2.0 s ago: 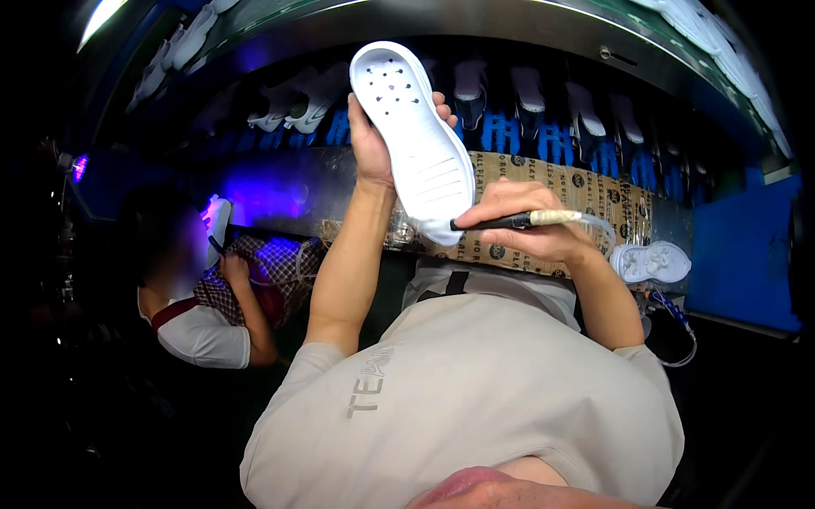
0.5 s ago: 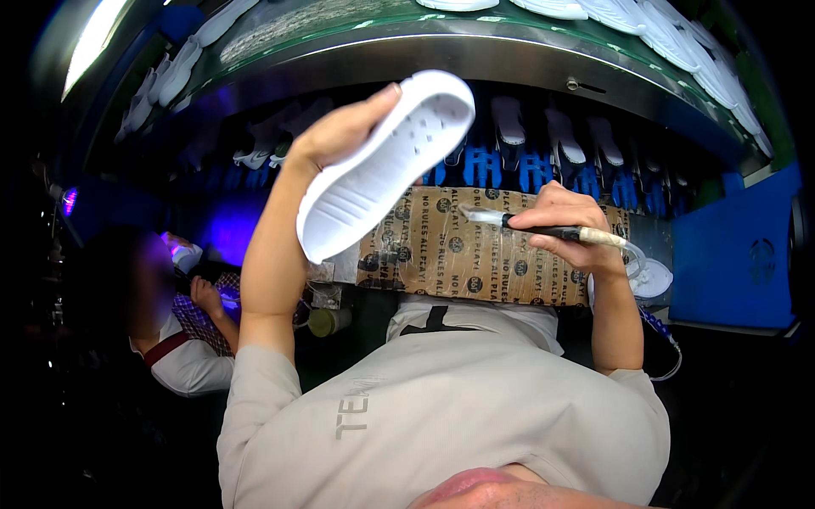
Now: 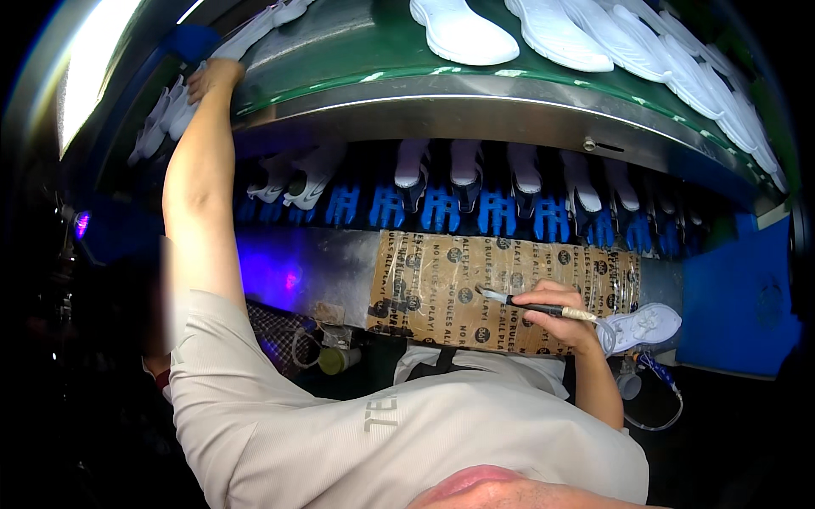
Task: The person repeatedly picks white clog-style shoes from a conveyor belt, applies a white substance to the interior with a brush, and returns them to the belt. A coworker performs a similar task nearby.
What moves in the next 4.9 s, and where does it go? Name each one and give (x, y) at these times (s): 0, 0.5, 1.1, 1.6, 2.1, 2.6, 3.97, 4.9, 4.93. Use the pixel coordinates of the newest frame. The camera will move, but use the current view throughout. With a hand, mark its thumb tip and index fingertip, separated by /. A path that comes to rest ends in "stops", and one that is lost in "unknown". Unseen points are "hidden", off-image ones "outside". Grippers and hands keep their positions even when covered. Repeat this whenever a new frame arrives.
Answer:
black glue brush with hose: (535, 307) (534, 296) (550, 272) (452, 275) (450, 294) (465, 325) (524, 277) (514, 296) (512, 298)
white shoe sole: (182, 112) (197, 105) (409, 309) (443, 293) (413, 272) (401, 226) (395, 257) (348, 43) (348, 43)
left hand: (228, 68)/(205, 67) (195, 128)/(172, 139) (356, 255)/(399, 241) (391, 254)/(435, 239) (360, 235)/(415, 222) (351, 180)/(421, 179) (422, 215)/(421, 224) (284, 36)/(266, 24) (287, 32)/(267, 17)
right hand: (526, 318)/(518, 302) (525, 306)/(517, 288) (543, 274)/(538, 256) (437, 277)/(426, 260) (434, 314)/(418, 299) (441, 356)/(433, 337) (505, 294)/(488, 277) (504, 297)/(503, 281) (503, 298)/(502, 283)

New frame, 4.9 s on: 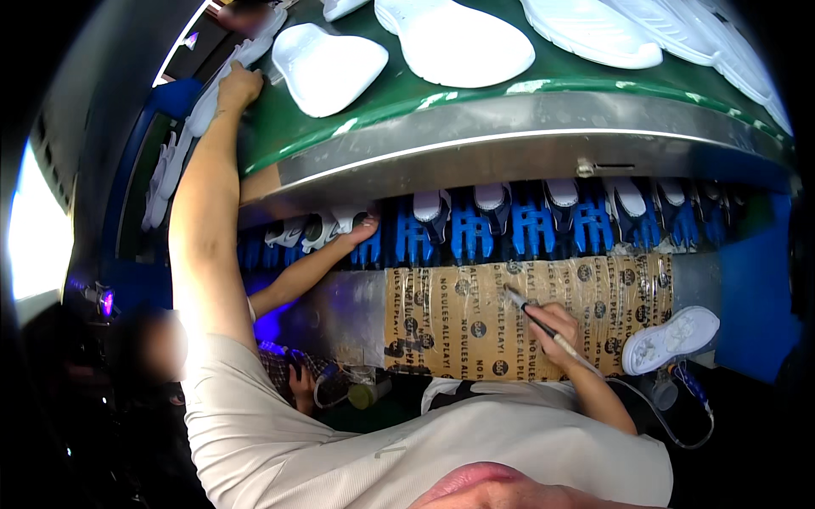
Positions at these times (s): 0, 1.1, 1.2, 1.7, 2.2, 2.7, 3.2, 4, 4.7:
black glue brush with hose: (541, 323) (567, 294) (571, 289) (469, 326) (442, 368) (432, 397) (443, 389) (476, 367) (526, 355)
white shoe sole: (255, 46) (332, 243) (393, 301) (448, 319) (436, 308) (393, 279) (425, 247) (410, 275) (261, 38)
left hand: (261, 71)/(237, 60) (242, 296)/(251, 265) (311, 306)/(340, 283) (383, 322)/(439, 308) (369, 310)/(414, 291) (320, 292)/(368, 276) (333, 252)/(412, 253) (402, 270)/(412, 272) (189, 38)/(226, 22)
right hand: (532, 324)/(529, 309) (560, 296)/(558, 283) (566, 291)/(564, 277) (457, 335)/(446, 320) (428, 375)/(411, 364) (420, 407)/(403, 396) (438, 397)/(413, 393) (469, 377)/(443, 369) (509, 371)/(497, 352)

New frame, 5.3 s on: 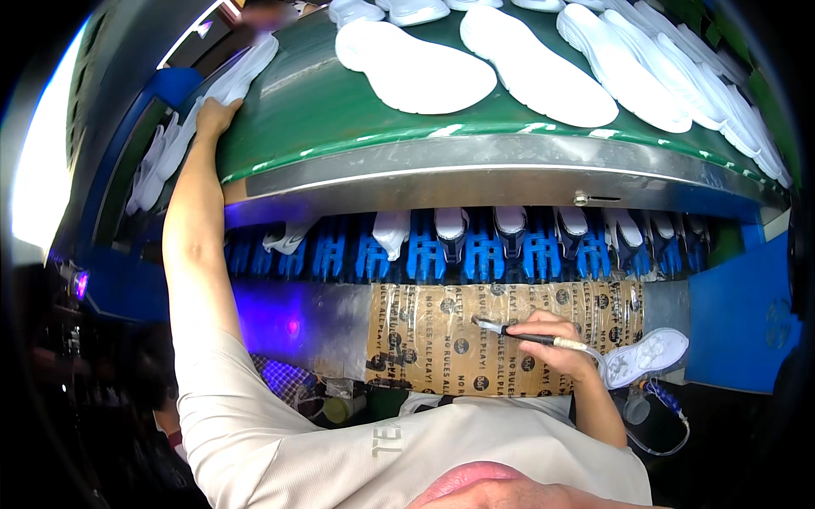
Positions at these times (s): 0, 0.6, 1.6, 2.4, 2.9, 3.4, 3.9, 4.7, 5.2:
black glue brush with hose: (531, 336) (561, 315) (445, 343) (440, 433) (446, 430) (460, 403) (482, 377) (511, 363) (498, 354)
white shoe sole: (242, 71) (284, 200) (425, 337) (368, 295) (407, 276) (412, 299) (381, 314) (286, 45) (286, 45)
left hand: (238, 103)/(213, 104) (195, 271)/(201, 242) (369, 319)/(417, 300) (298, 285)/(357, 269) (345, 247)/(422, 249) (426, 276)/(428, 281) (392, 294)/(395, 290) (185, 130)/(178, 132) (182, 179)/(162, 186)
right hand: (521, 348)/(512, 331) (550, 321)/(548, 304) (426, 355)/(414, 339) (428, 451)/(409, 444) (442, 445)/(419, 441) (455, 415)/(427, 414) (472, 391)/(445, 387) (499, 380)/(487, 364) (487, 368)/(475, 350)

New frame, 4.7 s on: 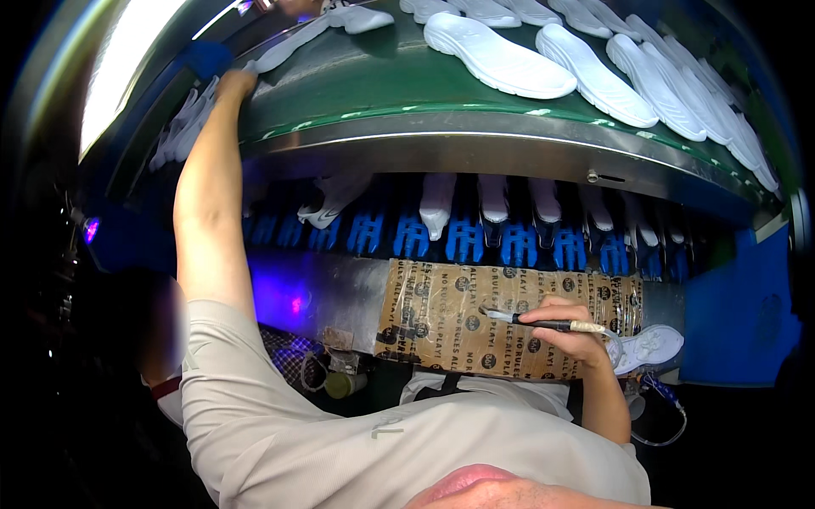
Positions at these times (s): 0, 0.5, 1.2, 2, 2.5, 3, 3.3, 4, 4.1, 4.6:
black glue brush with hose: (545, 322) (529, 318) (556, 304) (458, 324) (457, 350) (469, 349) (471, 344) (507, 313) (510, 329) (521, 303)
white shoe sole: hidden (230, 99) (434, 329) (446, 310) (404, 267) (423, 228) (462, 244) (424, 280) (421, 280) (398, 278)
left hand: (246, 75)/(236, 76) (230, 122)/(206, 126) (385, 278)/(431, 267) (398, 274)/(437, 259) (350, 240)/(410, 228) (365, 180)/(445, 188) (466, 186)/(486, 211) (461, 230)/(452, 238) (456, 230)/(446, 241) (428, 225)/(422, 241)
right hand: (532, 338)/(524, 321) (518, 330)/(509, 311) (541, 304)/(536, 290) (443, 330)/(431, 314) (442, 363)/(430, 350) (450, 362)/(437, 348) (461, 358)/(443, 344) (490, 329)/(472, 315) (492, 343)/(469, 333) (504, 319)/(491, 306)

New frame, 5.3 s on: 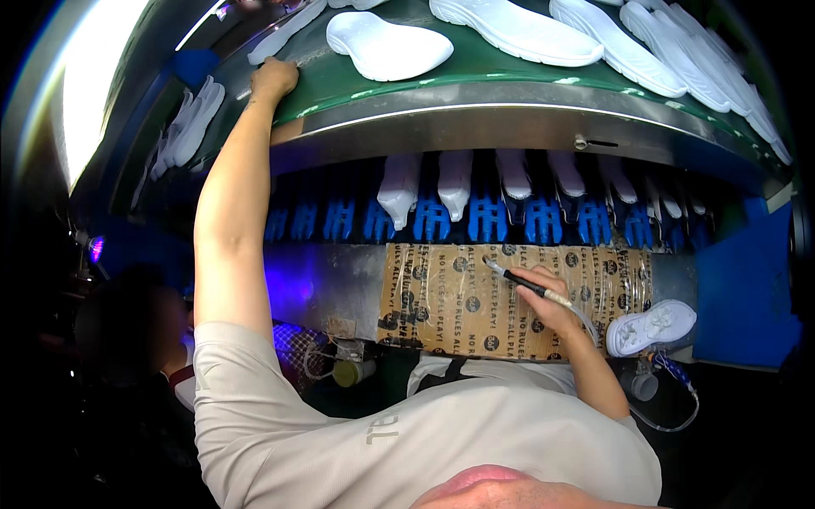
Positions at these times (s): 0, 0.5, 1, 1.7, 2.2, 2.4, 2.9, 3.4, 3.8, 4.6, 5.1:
black glue brush with hose: (527, 282) (519, 301) (526, 278) (499, 287) (450, 276) (441, 317) (434, 350) (442, 342) (454, 341) (480, 302) (498, 286)
white shoe sole: (287, 32) (279, 31) (253, 99) (435, 316) (431, 299) (423, 296) (389, 270) (377, 236) (425, 247) (386, 281) (373, 285)
left hand: (292, 62)/(267, 61) (269, 58)/(244, 56) (229, 132)/(221, 128) (389, 281)/(443, 269) (385, 259)/(430, 241) (378, 253)/(414, 235) (338, 233)/(396, 221) (319, 194)/(387, 178) (431, 180)/(450, 195) (416, 219)/(423, 232) (380, 221)/(403, 235)
right hand: (520, 291)/(514, 272) (511, 305)/(507, 289) (518, 284)/(515, 269) (485, 293)/(479, 279) (435, 288)/(425, 272) (431, 333)/(414, 322) (425, 352)/(405, 344) (426, 361)/(415, 343) (442, 352)/(423, 339) (464, 316)/(440, 305) (485, 303)/(471, 286)

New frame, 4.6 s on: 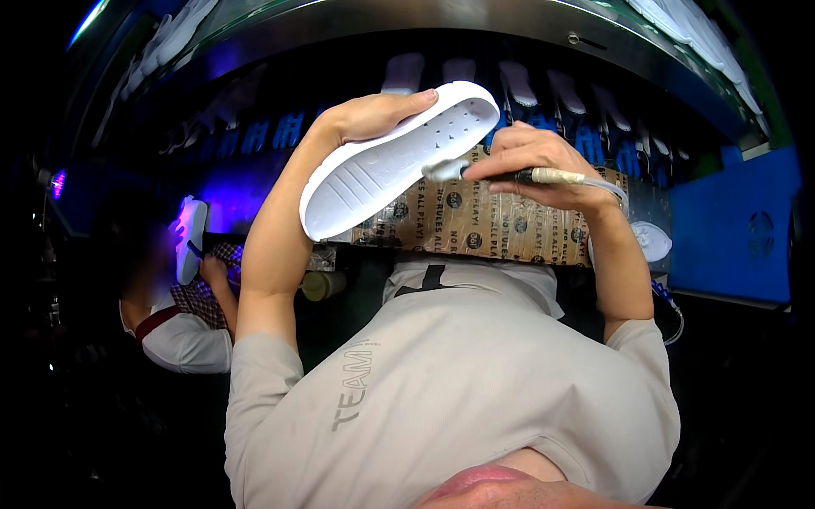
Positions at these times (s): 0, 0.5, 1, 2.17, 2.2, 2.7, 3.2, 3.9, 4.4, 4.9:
black glue brush with hose: (507, 173) (523, 159) (543, 180) (489, 169) (479, 167) (437, 167) (443, 207) (451, 227) (464, 201) (496, 167)
white shoe sole: (397, 160) (381, 167) hidden hidden hidden hidden hidden hidden hidden hidden
white shoe sole: hidden hidden hidden (425, 209) (427, 209) (420, 192) (375, 149) (415, 111) (406, 146) (374, 160)
left hand: (439, 94)/(432, 118) (395, 99)/(411, 121) outside (369, 179)/(429, 170) (371, 178)/(431, 170) (366, 155)/(413, 137) (317, 123)/(379, 101) (393, 43)/(437, 70) (446, 84)/(437, 104) (400, 93)/(400, 122)
right hand: (488, 190)/(467, 173) (510, 176)/(497, 158) (533, 194)/(524, 173) (475, 173)/(465, 161) (467, 171)/(456, 160) (421, 183)/(408, 168) (422, 227)/(404, 208) (436, 250)/(419, 233) (456, 215)/(431, 207) (483, 191)/(458, 172)

